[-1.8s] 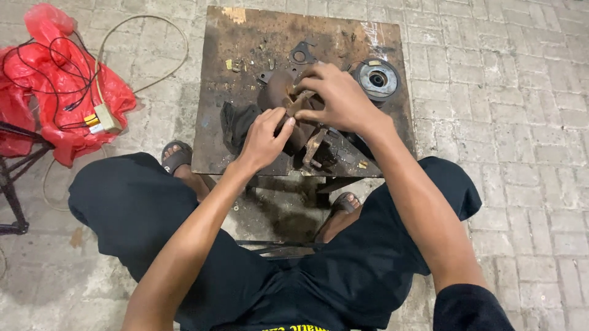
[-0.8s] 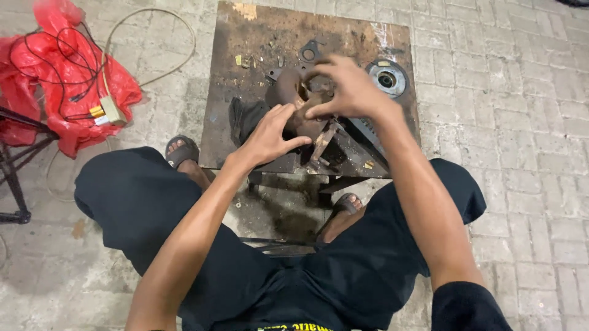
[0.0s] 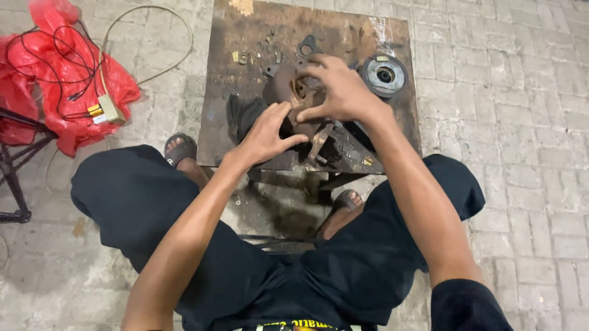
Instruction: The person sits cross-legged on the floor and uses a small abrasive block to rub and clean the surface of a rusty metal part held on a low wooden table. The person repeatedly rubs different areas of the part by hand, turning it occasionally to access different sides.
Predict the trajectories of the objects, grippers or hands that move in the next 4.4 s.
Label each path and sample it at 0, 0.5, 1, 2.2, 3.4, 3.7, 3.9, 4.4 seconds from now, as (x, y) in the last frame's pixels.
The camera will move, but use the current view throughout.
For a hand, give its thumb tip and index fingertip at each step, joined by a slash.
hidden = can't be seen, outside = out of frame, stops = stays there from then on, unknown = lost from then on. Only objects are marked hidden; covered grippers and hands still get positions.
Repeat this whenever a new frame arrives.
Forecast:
small brown abrasive piece: (302, 109) (309, 108) (304, 112) (301, 109) (308, 100) (300, 107) (300, 108) (312, 99)
left hand: (304, 138)/(295, 110) (307, 142)/(302, 107) (291, 120)/(291, 113) (294, 123)/(293, 114) (304, 142)/(296, 105) stops
right hand: (303, 121)/(299, 73) (312, 120)/(314, 67) (304, 122)/(311, 74) (306, 120)/(302, 72) (315, 111)/(310, 61) (307, 115)/(303, 69) (307, 116)/(303, 74) (315, 112)/(313, 62)

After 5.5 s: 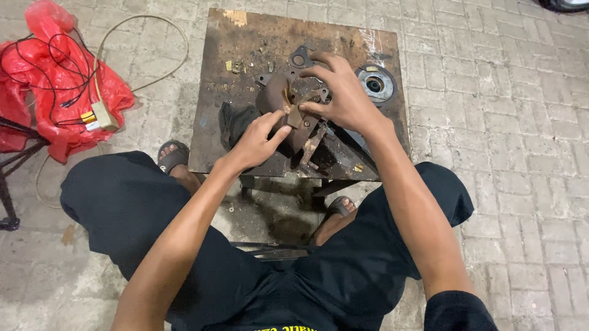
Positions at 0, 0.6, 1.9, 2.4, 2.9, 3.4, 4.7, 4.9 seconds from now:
small brown abrasive piece: (295, 115) (292, 112) (292, 114) (294, 113) (304, 101) (303, 103) (297, 111) (293, 111)
right hand: (303, 110)/(302, 77) (295, 118)/(294, 85) (301, 122)/(292, 84) (298, 123)/(293, 80) (307, 114)/(303, 70) (308, 114)/(310, 66) (302, 119)/(302, 79) (296, 122)/(294, 83)

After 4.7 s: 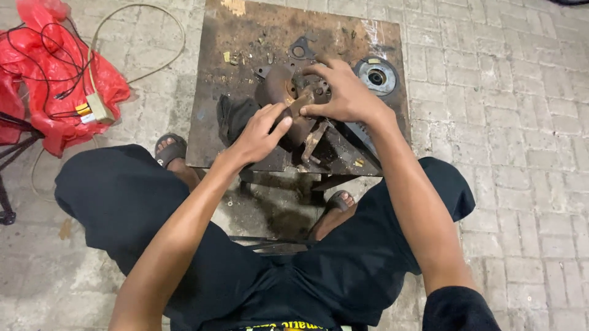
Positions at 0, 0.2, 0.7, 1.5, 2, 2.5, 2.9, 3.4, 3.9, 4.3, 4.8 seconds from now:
small brown abrasive piece: (300, 105) (297, 105) (296, 110) (302, 111) (305, 105) (301, 106) (302, 98) (305, 100) (308, 95) (307, 98) (314, 90)
left hand: (288, 119)/(286, 117) (289, 119)/(288, 112) (297, 134)/(291, 108) (302, 144)/(294, 116) (298, 131)/(295, 110) (287, 121)/(294, 115) (290, 120)/(294, 112) (289, 123)/(292, 111) (289, 124)/(291, 110) (292, 124)/(291, 119) (293, 126)/(291, 114)
right hand: (306, 113)/(306, 72) (299, 116)/(298, 76) (292, 125)/(291, 70) (302, 124)/(281, 57) (312, 122)/(295, 57) (304, 118)/(298, 77) (309, 97)/(307, 92) (309, 108)/(311, 91) (310, 105)/(311, 79) (311, 111)/(310, 85) (321, 100)/(318, 71)

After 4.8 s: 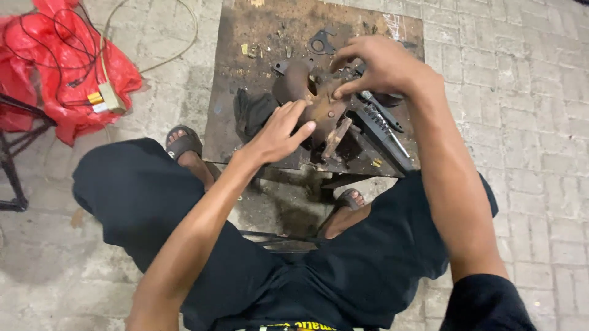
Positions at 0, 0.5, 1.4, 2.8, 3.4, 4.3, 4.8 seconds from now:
small brown abrasive piece: (333, 88) (330, 93) (319, 102) (316, 106) (331, 93) (332, 96) (336, 93)
right hand: (340, 99)/(338, 68) (335, 109)/(331, 73) (319, 118)/(319, 82) (322, 119)/(318, 86) (335, 105)/(333, 70) (337, 102)/(334, 53) (341, 104)/(336, 51)

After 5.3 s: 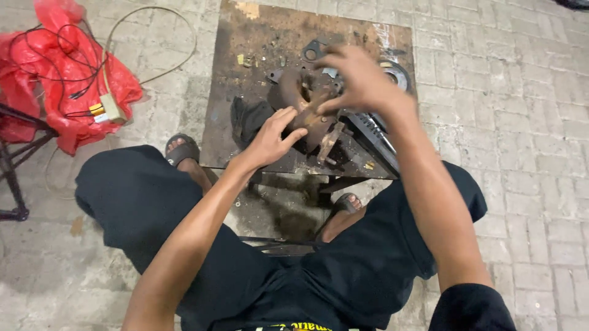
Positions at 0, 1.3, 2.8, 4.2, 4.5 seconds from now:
small brown abrasive piece: (318, 101) (301, 114) (313, 112) (309, 114) (311, 103)
right hand: (320, 118)/(314, 69) (300, 126)/(299, 82) (317, 131)/(311, 73) (313, 124)/(316, 79) (310, 110)/(319, 67)

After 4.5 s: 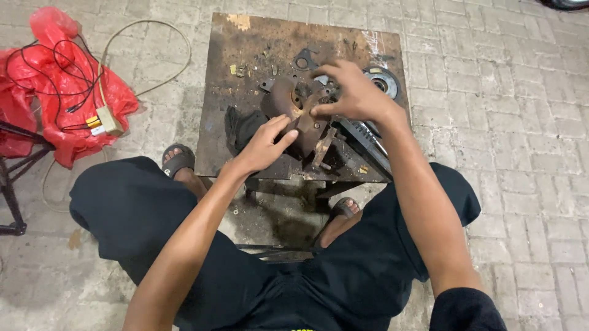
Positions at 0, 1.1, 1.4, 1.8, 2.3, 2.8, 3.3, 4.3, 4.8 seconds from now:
small brown abrasive piece: (308, 109) (302, 119) (306, 116) (303, 117) (307, 109) (310, 105) (302, 114) stops
left hand: (298, 128)/(296, 118) (301, 131)/(293, 125) (306, 141)/(294, 128) (302, 139)/(296, 121) (297, 132)/(291, 117) (301, 139)/(294, 117) (293, 128)/(294, 122) (295, 131)/(294, 121) (302, 142)/(294, 117)
right hand: (308, 115)/(315, 73) (300, 126)/(301, 90) (303, 124)/(305, 84) (309, 126)/(303, 83) (311, 114)/(307, 80) (320, 115)/(313, 71) (311, 119)/(303, 80) stops

